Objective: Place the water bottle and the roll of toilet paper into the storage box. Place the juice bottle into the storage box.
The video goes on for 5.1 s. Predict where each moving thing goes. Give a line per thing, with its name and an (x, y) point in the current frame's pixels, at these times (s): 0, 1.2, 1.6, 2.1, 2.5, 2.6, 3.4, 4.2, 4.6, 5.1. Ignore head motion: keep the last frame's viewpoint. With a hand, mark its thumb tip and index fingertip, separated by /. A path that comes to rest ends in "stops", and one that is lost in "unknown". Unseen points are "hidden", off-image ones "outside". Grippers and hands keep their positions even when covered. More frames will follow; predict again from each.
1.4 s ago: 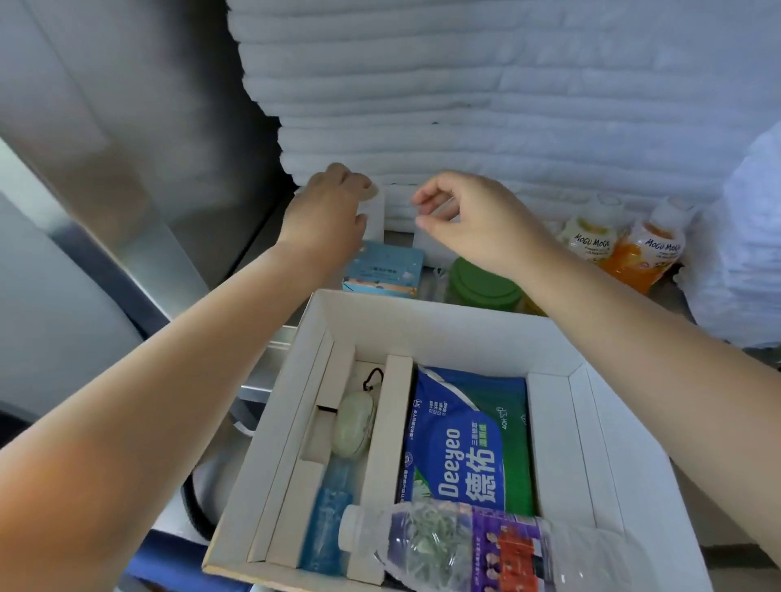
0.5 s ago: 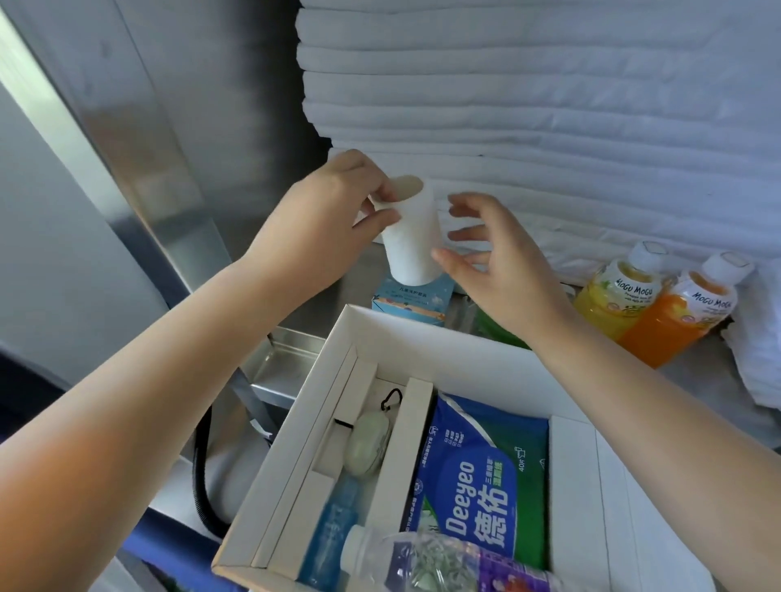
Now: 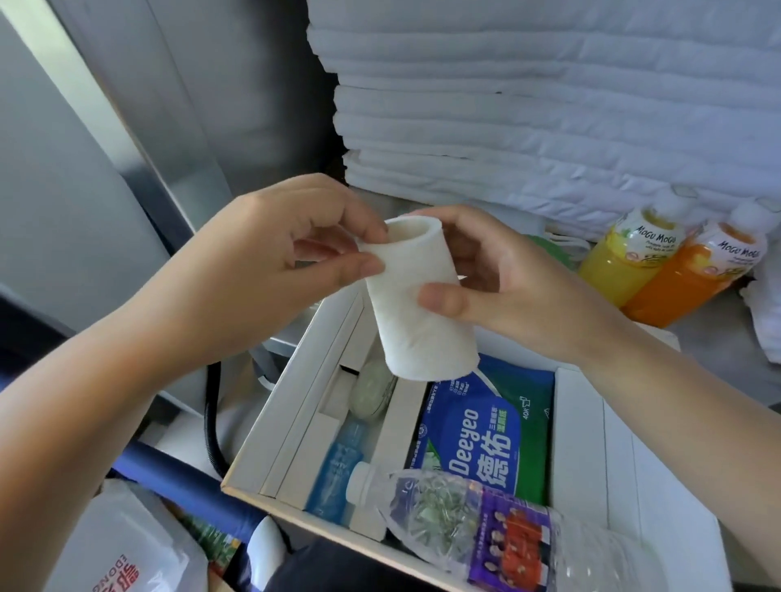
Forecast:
white toilet paper roll: (419, 302) (379, 354) (392, 375) (325, 410) (315, 451) (315, 454) (320, 453) (330, 459) stops
left hand: (386, 264)/(394, 249) (364, 343)/(361, 337) (362, 366)/(376, 355) (329, 367)/(353, 330) (328, 403)/(336, 381) (329, 408)/(335, 391) (351, 419)/(373, 368) (463, 310)/(476, 262) (454, 323)/(473, 263) (457, 323)/(477, 259)
right hand: (417, 289)/(401, 224) (395, 362)/(390, 305) (387, 388)/(370, 314) (343, 383)/(336, 335) (331, 413)/(323, 380) (330, 415)/(324, 382) (355, 406)/(343, 364) (664, 244)/(684, 183) (614, 263)/(661, 191) (627, 262)/(682, 171)

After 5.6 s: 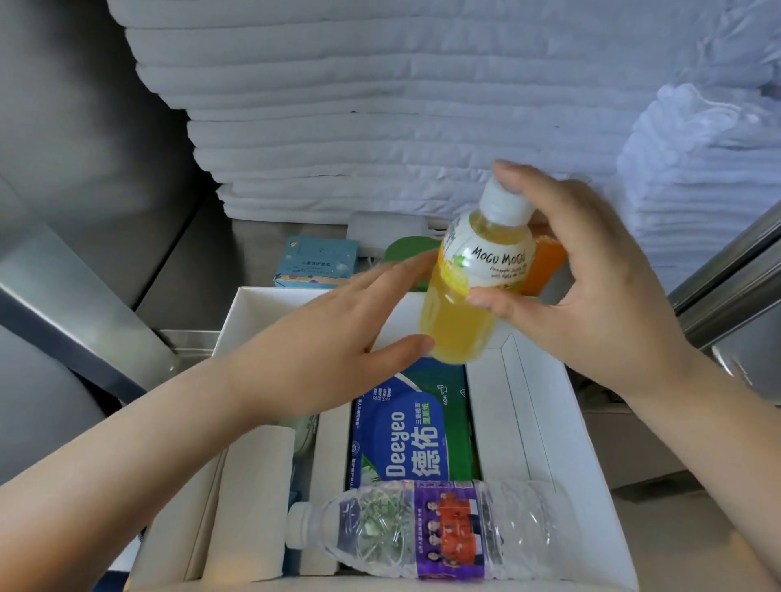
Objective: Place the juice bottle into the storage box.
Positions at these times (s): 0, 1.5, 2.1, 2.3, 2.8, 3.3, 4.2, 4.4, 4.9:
yellow juice bottle: (476, 278) (508, 413) (513, 421) (513, 419) (515, 419) (510, 423) stops
orange juice bottle: (544, 261) (544, 261) (544, 261) (544, 261) (544, 261) (547, 243) (551, 227) (557, 200) (518, 256)
left hand: (438, 342)/(448, 247) (518, 410)/(492, 404) (513, 454)/(499, 332) (513, 451)/(500, 333) (511, 464)/(498, 335) (479, 341)/(507, 265) (454, 348)/(487, 277) (451, 354)/(481, 275) (445, 356)/(452, 260)
right hand: (470, 287)/(496, 172) (475, 353)/(471, 334) (501, 368)/(468, 337) (514, 365)/(489, 348) (506, 388)/(493, 373) (562, 238)/(571, 184) (538, 243)/(573, 160) (545, 226)/(618, 127) (512, 284)/(573, 165)

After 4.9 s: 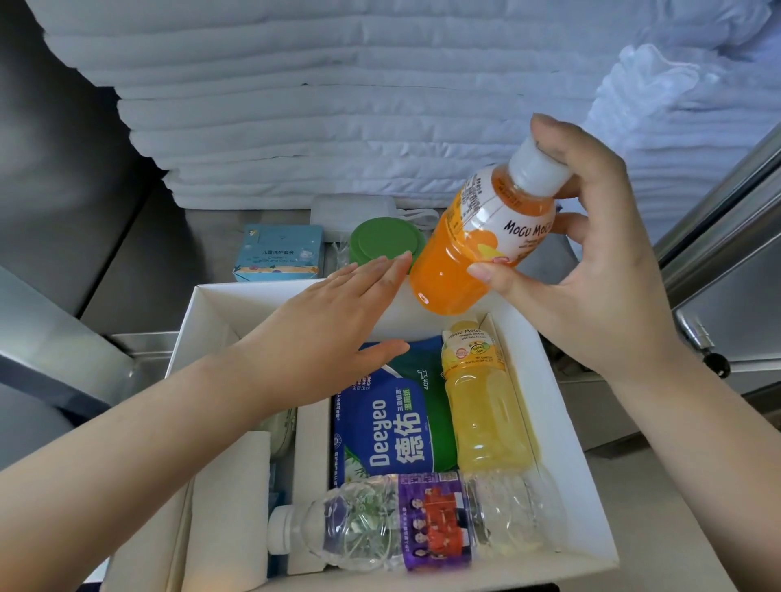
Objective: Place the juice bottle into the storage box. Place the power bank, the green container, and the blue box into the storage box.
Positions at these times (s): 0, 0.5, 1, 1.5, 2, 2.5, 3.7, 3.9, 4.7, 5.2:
orange juice bottle: (483, 232) (425, 367) (418, 392) (414, 401) (416, 404) stops
small light blue box: (279, 253) (279, 253) (279, 253) (279, 253) (279, 253) (279, 253) (288, 239) (288, 241) (297, 252) (283, 248)
left hand: (415, 341)/(417, 240) (431, 376)/(418, 353) (417, 383)/(416, 387) (414, 383)/(410, 402) (427, 420)/(409, 409) (383, 290)/(375, 269) (297, 246)/(297, 249) (294, 249)/(294, 250) (290, 288)/(299, 218) (282, 286)/(284, 220)
right hand: (478, 262)/(535, 130) (401, 372)/(422, 260) (423, 363)/(405, 320) (420, 371)/(404, 345) (425, 405)/(411, 366) (417, 278)/(406, 270) (365, 243)/(353, 196) (376, 247)/(352, 206) (379, 247)/(373, 207) (373, 246)/(368, 196)

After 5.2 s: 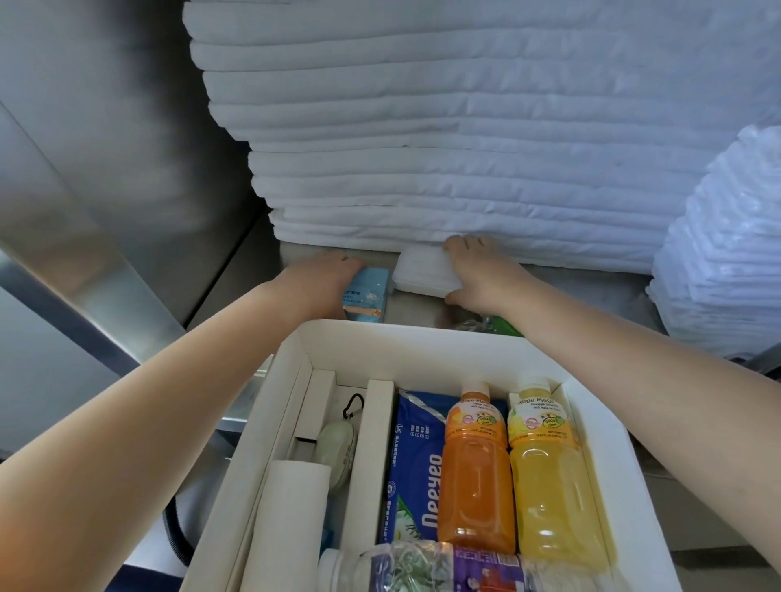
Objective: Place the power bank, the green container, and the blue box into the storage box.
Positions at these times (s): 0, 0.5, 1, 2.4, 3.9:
white power bank with cable: (431, 270) (419, 243) (414, 345) (369, 405) (390, 413)
small light blue box: (366, 293) (322, 309) stops
left hand: (356, 323)/(366, 261) (388, 273)/(370, 182) (393, 378)/(401, 287) (388, 427)/(376, 358) (412, 429)/(435, 376)
right hand: (446, 295)/(447, 246) (443, 280)/(447, 226) (426, 393)/(432, 305) (479, 417)/(467, 415) (480, 487)/(433, 462)

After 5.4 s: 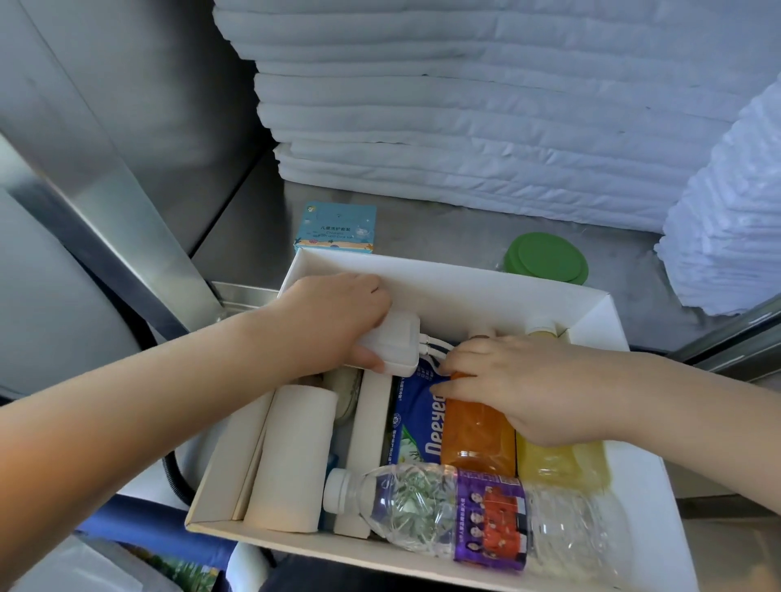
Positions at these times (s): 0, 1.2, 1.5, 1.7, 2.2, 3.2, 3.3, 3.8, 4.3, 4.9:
white power bank with cable: (384, 341) (366, 330) stops
round green container: (545, 260) (503, 208) (475, 210) (478, 220) (430, 342) (391, 411) stops
left hand: (393, 356)/(378, 317) (381, 219)/(377, 195) (419, 262)/(416, 151) (479, 281)/(454, 141) (429, 387)/(435, 263) (366, 448)/(375, 357) (360, 436)/(368, 373) (355, 422)/(362, 381) (349, 416)/(353, 392) (355, 299)/(363, 270)
right hand: (473, 404)/(418, 383) (486, 252)/(490, 154) (453, 255)/(461, 136) (448, 241)/(453, 152) (457, 376)/(411, 288) (430, 404)/(406, 369) (439, 404)/(431, 378) (437, 378)/(425, 365) (413, 441)/(423, 417) (373, 236)/(359, 206)

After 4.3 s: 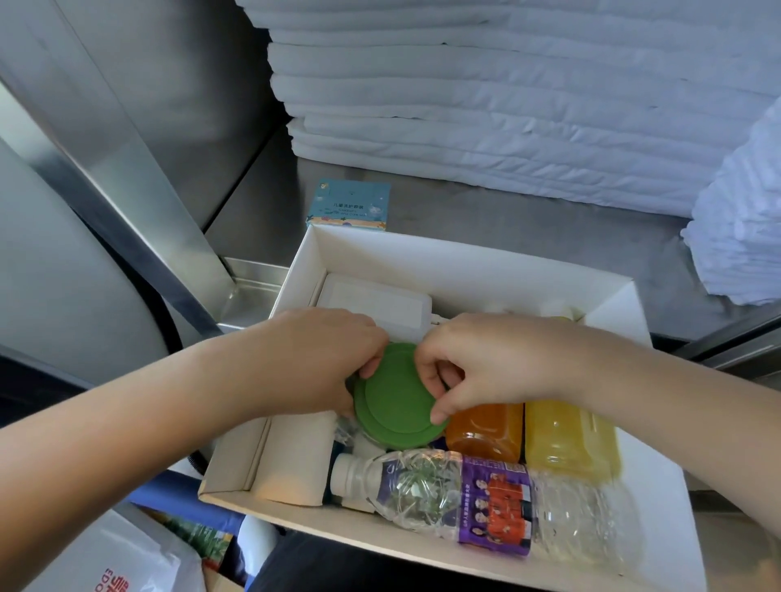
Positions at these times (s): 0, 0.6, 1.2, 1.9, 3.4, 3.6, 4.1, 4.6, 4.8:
small light blue box: (349, 205) (349, 205) (358, 194) (486, 182) (343, 290) (347, 293) (381, 301) (460, 311) (461, 307)
left hand: (358, 394)/(363, 371) (366, 277)/(375, 248) (347, 257)/(364, 220) (351, 259)/(364, 218) (334, 310)/(352, 267) (328, 315)/(344, 276) (367, 335)/(377, 290) (428, 337)/(438, 285) (418, 346)/(428, 291)
right hand: (422, 421)/(432, 398) (386, 214)/(373, 183) (380, 232)/(375, 189) (505, 249)/(526, 185) (395, 332)/(381, 279) (393, 332)/(380, 280) (436, 347)/(414, 287) (489, 361)/(474, 296) (485, 363)/(477, 300)

